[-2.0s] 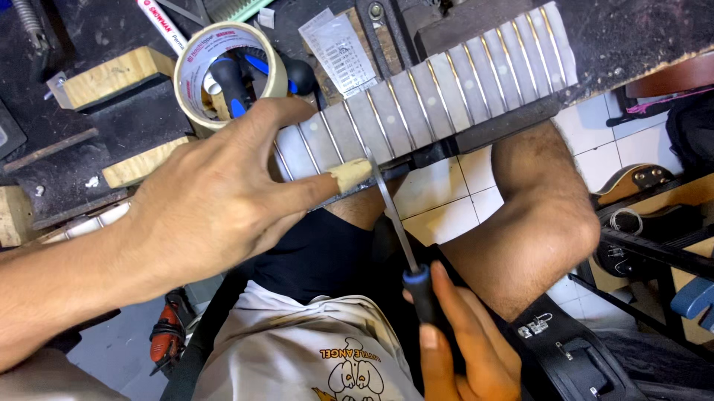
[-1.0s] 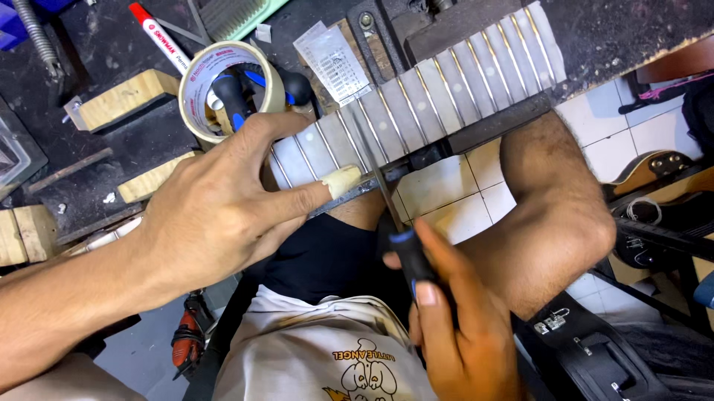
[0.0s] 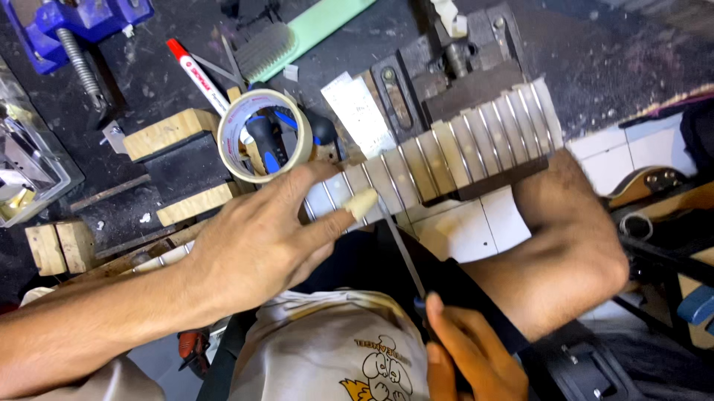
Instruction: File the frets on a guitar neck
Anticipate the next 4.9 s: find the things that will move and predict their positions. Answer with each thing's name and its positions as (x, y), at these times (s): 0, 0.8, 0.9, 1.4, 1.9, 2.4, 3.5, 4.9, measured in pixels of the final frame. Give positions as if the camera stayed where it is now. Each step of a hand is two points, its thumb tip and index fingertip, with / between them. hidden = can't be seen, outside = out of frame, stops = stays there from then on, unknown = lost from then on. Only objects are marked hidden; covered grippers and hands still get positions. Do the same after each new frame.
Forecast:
metal file with black and blue handle: (417, 287) (419, 288) (422, 296) (397, 240) (394, 229) (402, 241) (419, 279) (439, 262)
left hand: (333, 242)/(347, 207) (349, 239)/(331, 175) (351, 229)/(336, 172) (354, 223)/(332, 169) (342, 239)/(358, 206) (341, 236)/(344, 193) (330, 238)/(350, 206) (343, 239)/(350, 220)
right hand: (438, 340)/(433, 302) (437, 343)/(433, 298) (440, 343)/(434, 305) (415, 295)/(402, 258) (412, 279)/(397, 237) (423, 303)/(414, 256) (446, 338)/(438, 281) (446, 307)/(451, 269)

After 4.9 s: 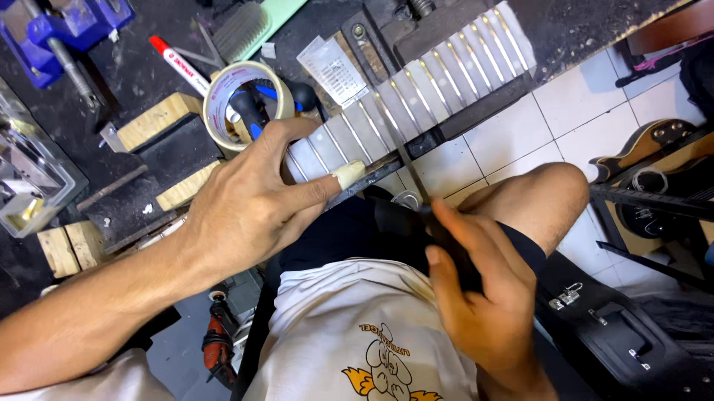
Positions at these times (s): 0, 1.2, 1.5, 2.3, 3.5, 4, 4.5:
metal file with black and blue handle: (425, 199) (376, 180) (390, 208) (407, 244) (381, 195) (396, 221) (412, 246)
left hand: (330, 194)/(334, 174) (333, 192)/(335, 160) (331, 193)/(338, 160) (331, 194)/(353, 164) (331, 198)/(336, 169) (327, 200)/(344, 172) (331, 202)/(338, 169)
right hand: (438, 244)/(438, 204) (398, 237)/(377, 186) (413, 266)/(393, 224) (430, 287)/(416, 258) (396, 247)/(389, 206) (417, 267)/(391, 240) (441, 290)/(413, 264)

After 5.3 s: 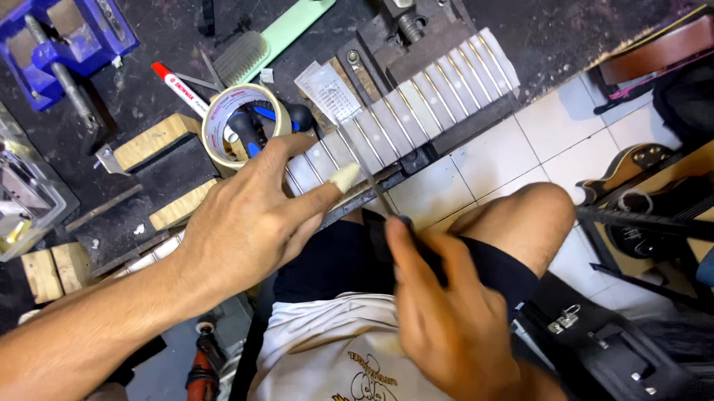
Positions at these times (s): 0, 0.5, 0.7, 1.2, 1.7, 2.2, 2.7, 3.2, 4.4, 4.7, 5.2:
metal file with black and blue handle: (390, 213) (397, 204) (400, 208) (412, 224) (382, 166) (427, 226) (387, 165) (396, 175) (391, 158) (396, 165) (423, 154)
left hand: (323, 207)/(331, 185) (325, 200)/(349, 162) (322, 203)/(349, 155) (325, 203)/(347, 160) (325, 203)/(349, 155) (322, 197)/(351, 158) (321, 201)/(357, 147) (321, 201)/(342, 165) (328, 196)/(359, 141) (330, 192)/(367, 135) (331, 196)/(370, 137)
right hand: (406, 263)/(395, 226) (419, 263)/(400, 220) (419, 265)/(401, 218) (445, 281)/(413, 234) (409, 219)/(374, 171) (462, 275)/(450, 230) (406, 220)/(398, 171) (430, 229)/(418, 177) (418, 217)/(389, 164) (422, 226)/(398, 175) (445, 211)/(441, 155)

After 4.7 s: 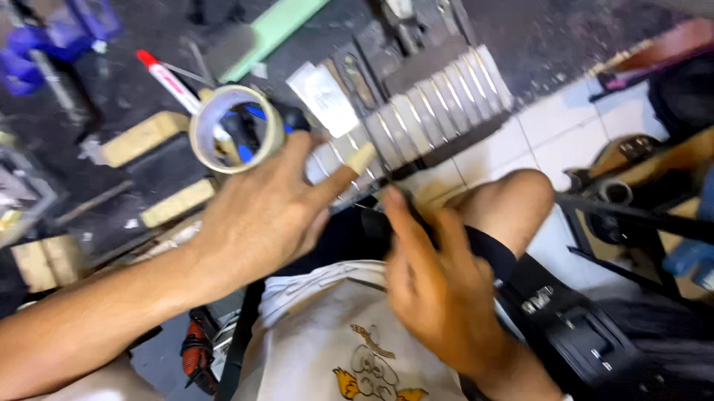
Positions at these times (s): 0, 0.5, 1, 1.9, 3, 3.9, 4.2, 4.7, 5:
metal file with black and blue handle: (389, 182) (416, 179) (427, 232) (412, 207) (430, 239) (412, 212) (422, 223) (439, 195) (407, 225)
left hand: (323, 200)/(363, 149) (325, 205)/(365, 151) (321, 206)/(357, 162) (327, 201)/(357, 158) (324, 201)/(355, 171) (323, 206)/(353, 173) (327, 205)/(356, 170) (332, 207)/(347, 171) (333, 204)/(352, 176)
right hand: (411, 240)/(391, 194) (433, 233)/(433, 183) (457, 282)/(451, 234) (446, 259)/(434, 211) (466, 289)/(450, 240) (437, 264)/(426, 217) (446, 268)/(440, 226) (465, 252)/(457, 204) (428, 275)/(427, 236)

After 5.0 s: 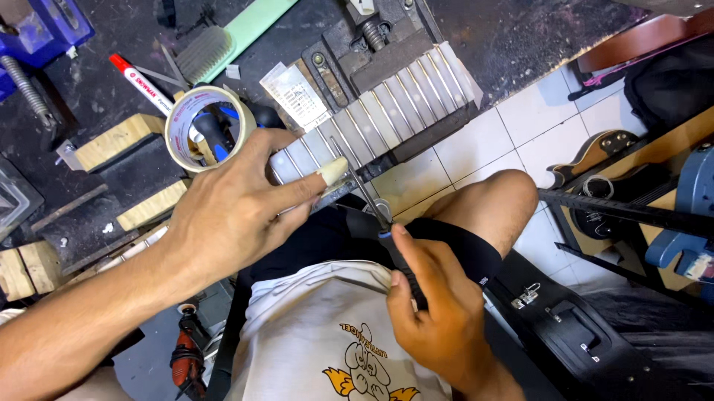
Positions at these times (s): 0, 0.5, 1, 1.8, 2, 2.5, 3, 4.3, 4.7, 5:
metal file with black and blue handle: (380, 222) (377, 202) (397, 235) (378, 197) (392, 227) (399, 233) (402, 236) (378, 196) (380, 191) (403, 231)
left hand: (308, 204)/(325, 176) (311, 204)/(327, 168) (304, 203)/(332, 168) (311, 196)/(337, 165) (314, 197)/(343, 170) (312, 198)/(345, 169) (319, 198)/(339, 173) (316, 196)/(340, 173) (316, 202)/(336, 175) (312, 192)/(333, 171)
right hand: (403, 270)/(400, 231) (392, 249)/(385, 209) (416, 282)/(415, 247) (394, 240)/(386, 203) (410, 271)/(405, 239) (418, 270)/(406, 250) (420, 272)/(412, 250) (393, 236)/(388, 190) (411, 235)/(399, 188) (437, 275)/(424, 232)

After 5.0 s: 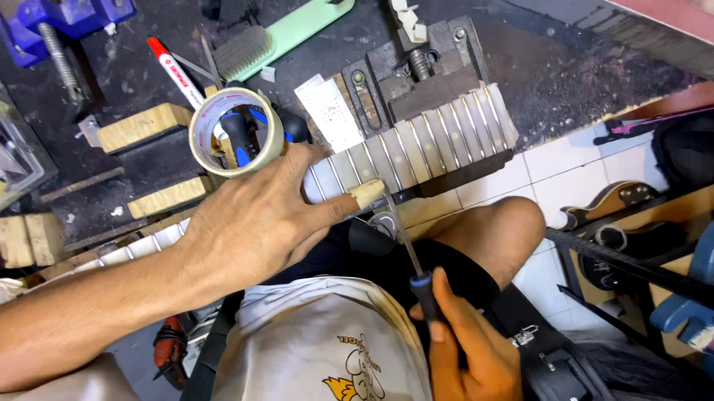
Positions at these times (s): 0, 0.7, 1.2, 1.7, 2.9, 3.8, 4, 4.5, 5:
metal file with black and blue handle: (416, 267) (392, 206) (413, 237) (404, 260) (350, 270) (356, 266) (362, 278) (367, 265) (358, 271)
left hand: (327, 212)/(352, 193) (326, 220)/(350, 183) (331, 225)/(332, 181) (303, 236)/(293, 206) (296, 228)/(310, 217) (304, 233)/(302, 220) (306, 233)/(307, 218) (305, 233)/(293, 210) (301, 225)/(315, 222)
right hand: (445, 320)/(438, 273) (402, 253)/(403, 206) (426, 289)/(441, 245) (418, 318)/(428, 269) (356, 332)/(366, 281) (371, 327)/(380, 280) (373, 329)/(379, 286) (372, 321)/(388, 281) (373, 331)/(378, 286)

